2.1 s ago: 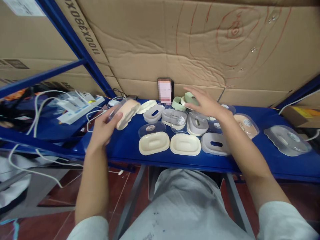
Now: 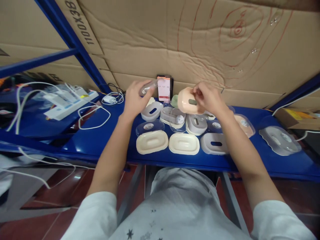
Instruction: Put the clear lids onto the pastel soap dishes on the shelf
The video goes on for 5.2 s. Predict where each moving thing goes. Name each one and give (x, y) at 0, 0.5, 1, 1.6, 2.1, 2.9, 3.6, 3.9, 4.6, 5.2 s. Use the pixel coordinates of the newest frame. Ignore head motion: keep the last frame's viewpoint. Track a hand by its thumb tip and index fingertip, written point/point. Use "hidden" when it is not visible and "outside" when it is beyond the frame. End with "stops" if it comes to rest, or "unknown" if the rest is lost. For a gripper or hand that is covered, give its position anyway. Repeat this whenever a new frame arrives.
peach slotted soap dish: (190, 101) (210, 121) stops
clear plastic lid: (149, 89) (155, 107) (143, 113) stops
peach slotted soap dish: (245, 125) (245, 125) (238, 125) (176, 102) (175, 103) (186, 89) (186, 93) stops
clear plastic lid: (245, 123) (245, 123) (239, 123) (203, 80) hidden hidden (213, 105) stops
cream soap dish base: hidden hidden hidden (177, 103) (176, 105) (172, 104) (179, 110) stops
gray slotted soap dish: (279, 141) (279, 141) (279, 141) (279, 141) (279, 141) (279, 141) (279, 141) (275, 136) (198, 143) (178, 163)
clear plastic lid: (282, 138) (282, 138) (282, 138) (282, 138) (282, 138) (282, 138) (282, 138) (276, 133) (254, 129) (236, 125)
cream soap dish base: hidden hidden hidden hidden hidden hidden hidden hidden (194, 146) (176, 162)
left hand: (156, 89)/(154, 83) (162, 111)/(163, 102) (178, 119)/(182, 116) (177, 108)/(171, 87) (177, 107)/(165, 85) (176, 108)/(166, 91) (181, 121)/(179, 104) (182, 120)/(182, 107) (199, 159)/(183, 125) (182, 188)/(163, 142)
right hand: (197, 96)/(191, 94) (197, 95)/(193, 94) (230, 126)/(241, 117) (200, 94)/(200, 79) unknown

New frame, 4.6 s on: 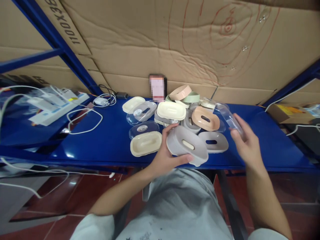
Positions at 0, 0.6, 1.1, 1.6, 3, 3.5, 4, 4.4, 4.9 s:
cream soap dish base: (171, 111) (171, 111) (171, 111) (171, 111) (167, 130) (172, 129) (225, 95) (223, 117) (224, 118)
gray slotted soap dish: (187, 145) (166, 168) (261, 135) (242, 136) stops
clear plastic lid: (250, 127) (225, 126) stops
cream soap dish base: (189, 145) (171, 163) (83, 152) hidden (106, 141) stops
cream soap dish base: (179, 144) (179, 144) (179, 144) (179, 144) (181, 152) stops
gray slotted soap dish: (214, 142) (214, 142) (214, 142) (210, 141) (183, 152) stops
left hand: (193, 159)/(177, 125) (176, 190)/(157, 144) (101, 153)/(62, 143) unknown

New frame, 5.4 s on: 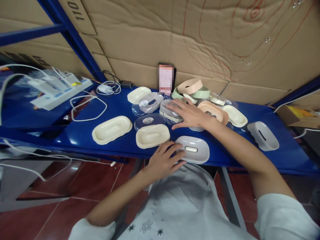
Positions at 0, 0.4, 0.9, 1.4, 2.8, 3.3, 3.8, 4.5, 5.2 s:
peach slotted soap dish: (214, 113) (214, 113) (214, 113) (214, 113) (214, 113) (214, 113) (214, 113) (214, 113) (203, 133)
cream soap dish base: (234, 116) (234, 116) (234, 116) (234, 116) (234, 116) (234, 116) (234, 116) (219, 146) (194, 160)
cream soap dish base: (153, 136) (153, 136) (153, 136) (153, 136) (173, 146) (178, 144) (178, 141) (178, 140) (177, 135)
gray slotted soap dish: (193, 149) (193, 150) (190, 153) (190, 150) (259, 114) (259, 109) (262, 112) stops
clear plastic lid: (174, 112) (183, 118) (191, 149) (190, 147) (260, 111) (260, 106) (264, 109) stops
left hand: (184, 160)/(184, 153) (186, 163)/(186, 150) (186, 162)/(186, 147) (184, 163)/(184, 147) (165, 158)/(174, 158) (174, 155)/(177, 154) (174, 150)/(176, 150) (174, 149)/(175, 148) (176, 160)/(184, 157)
right hand: (172, 129)/(166, 106) (181, 135)/(178, 101) (185, 163)/(189, 137) (192, 163)/(186, 150) (256, 116)/(261, 109) (255, 111)/(260, 104) (247, 115)/(246, 111) (225, 162)/(223, 157) (216, 157)/(210, 145)

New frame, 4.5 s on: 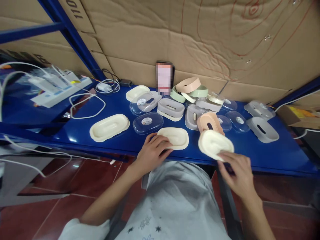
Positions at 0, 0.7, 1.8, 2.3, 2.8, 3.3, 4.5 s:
peach slotted soap dish: (210, 123) (201, 132) (198, 144) (194, 149) (194, 150) (191, 153) (242, 120)
cream soap dish base: (216, 145) (190, 158) (192, 157) (193, 150) (193, 151) (191, 154) hidden
gray slotted soap dish: (262, 129) (262, 129) (262, 129) (262, 129) (262, 129) (262, 129) (270, 134)
clear plastic lid: (238, 121) (238, 121) (238, 121) (238, 120) (229, 143) (192, 150) (244, 117)
cream soap dish base: (173, 138) (171, 133) stops
left hand: (171, 148)/(172, 147) (172, 158)/(181, 156) (185, 161)/(189, 147) (184, 162)/(188, 153) (183, 161)/(187, 142) (181, 162)/(188, 144) (180, 151)/(184, 147)
right hand: (222, 161)/(220, 156) (212, 155)/(207, 144) (206, 160)/(202, 150) (231, 138)/(237, 126) (228, 149)/(229, 137) (195, 167)/(189, 156) (254, 136)/(264, 132)

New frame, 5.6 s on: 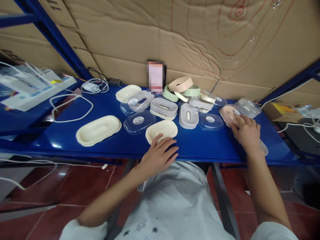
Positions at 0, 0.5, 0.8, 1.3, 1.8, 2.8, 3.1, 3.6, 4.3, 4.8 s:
gray slotted soap dish: (262, 147) (228, 144) (195, 138) (175, 142) (178, 145) (176, 148) (174, 148) (196, 150) (256, 125) (263, 129)
cream soap dish base: (99, 130) (99, 130) (99, 130) (99, 130) (99, 130) (99, 130) (99, 130) (99, 130) (137, 147) (175, 144)
cream soap dish base: (162, 131) (162, 131) (168, 140) (173, 144) (176, 146) (173, 150) hidden hidden hidden hidden
clear plastic lid: (210, 121) (210, 121) (210, 121) (210, 121) (206, 138) (177, 144) (173, 144) (197, 146) (257, 123) (265, 125)
left hand: (176, 153)/(178, 150) (172, 149)/(177, 143) (164, 150)/(169, 147) (171, 155)/(174, 145) (171, 156)/(171, 133) (172, 161)/(169, 130) (170, 161)/(169, 131) (140, 143)/(141, 128) (126, 161)/(130, 155) (156, 139)/(155, 126)
right hand: (232, 123)/(236, 113) (228, 159)/(223, 149) (200, 152)/(192, 143) (188, 149)/(181, 138) (217, 144)/(213, 137) (190, 163)/(183, 147) (183, 159)/(172, 148) (200, 162)/(198, 149) (246, 126)/(257, 117) (182, 158)/(175, 149)

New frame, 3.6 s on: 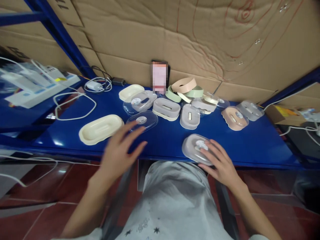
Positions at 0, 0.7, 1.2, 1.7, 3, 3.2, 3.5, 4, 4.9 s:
gray slotted soap dish: (198, 150) (259, 127) (267, 131) stops
cream soap dish base: (101, 129) (140, 146) (177, 144) (184, 142) (184, 142) (182, 142) (182, 141) hidden hidden
clear plastic lid: (200, 146) (261, 124) (269, 127) stops
clear plastic lid: (142, 121) (142, 121) (150, 120) (140, 125) (137, 125) (140, 124) (157, 135) (185, 138) (197, 139)
gray slotted soap dish: (166, 108) (166, 108) (166, 108) (166, 108) (184, 142) (183, 142) (182, 141) (185, 141) (196, 142)
left hand: (143, 142)/(145, 126) (129, 159)/(132, 153) (159, 138)/(158, 126) (143, 134)/(150, 125) (178, 152)/(184, 143) (147, 133)/(147, 122) (158, 145)/(160, 132) (180, 152)/(186, 140) (179, 152)/(184, 138)
right hand: (202, 163)/(201, 149) (249, 127)/(260, 118) (184, 158)/(177, 149) (191, 154)/(185, 145) (192, 155)/(187, 147) (192, 154)/(187, 147) (192, 153)/(196, 136) (193, 153)/(193, 139) (203, 155)/(203, 141)

